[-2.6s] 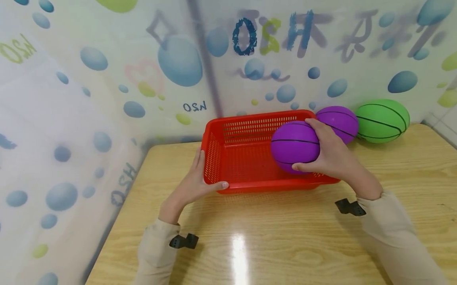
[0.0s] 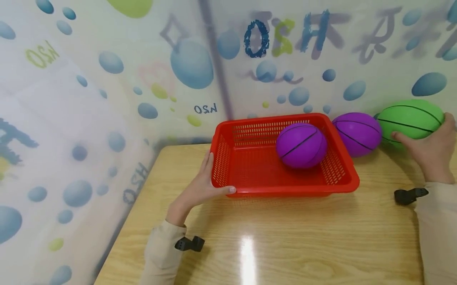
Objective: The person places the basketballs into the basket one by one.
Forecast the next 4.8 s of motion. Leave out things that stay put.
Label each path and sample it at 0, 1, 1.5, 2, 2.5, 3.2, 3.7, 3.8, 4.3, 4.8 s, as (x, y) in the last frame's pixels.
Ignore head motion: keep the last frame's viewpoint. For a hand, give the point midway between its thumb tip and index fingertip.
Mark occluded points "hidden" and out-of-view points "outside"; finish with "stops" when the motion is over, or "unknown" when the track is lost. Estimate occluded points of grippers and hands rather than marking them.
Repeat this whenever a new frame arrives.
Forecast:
green basketball: (409, 123) (394, 90) (318, 118) (288, 142) (270, 152) (261, 156) (257, 157) (257, 157) (264, 165) (264, 165)
right hand: (418, 121) (400, 93) (328, 119) (294, 142) (278, 156) (271, 161) (271, 160) (270, 160) (271, 159) (275, 153)

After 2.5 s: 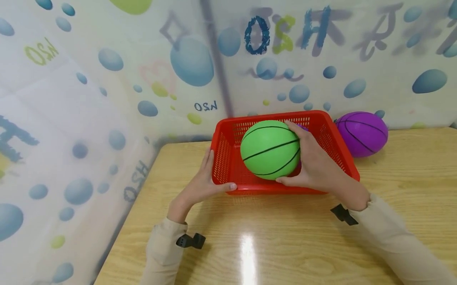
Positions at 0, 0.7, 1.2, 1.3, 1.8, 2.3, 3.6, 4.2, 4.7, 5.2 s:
green basketball: (271, 150) (261, 153) (257, 154) (257, 154) (265, 162) stops
purple basketball: (362, 134) (362, 134) (362, 134) (362, 134) (362, 134) (362, 134) (362, 133) (364, 129) (370, 129) (373, 131)
right hand: (278, 153) (272, 158) (271, 158) (270, 158) (272, 156) (275, 150) (365, 145) (368, 134) (378, 131) (384, 126)

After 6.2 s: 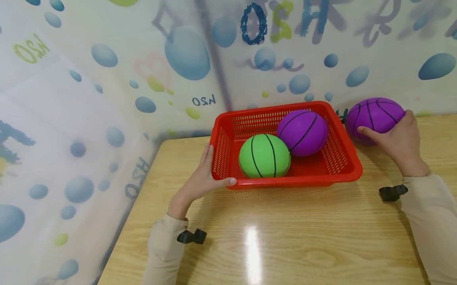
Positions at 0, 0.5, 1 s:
purple basketball: (376, 121) (384, 108) (365, 100)
right hand: (380, 118) (389, 104) (372, 98)

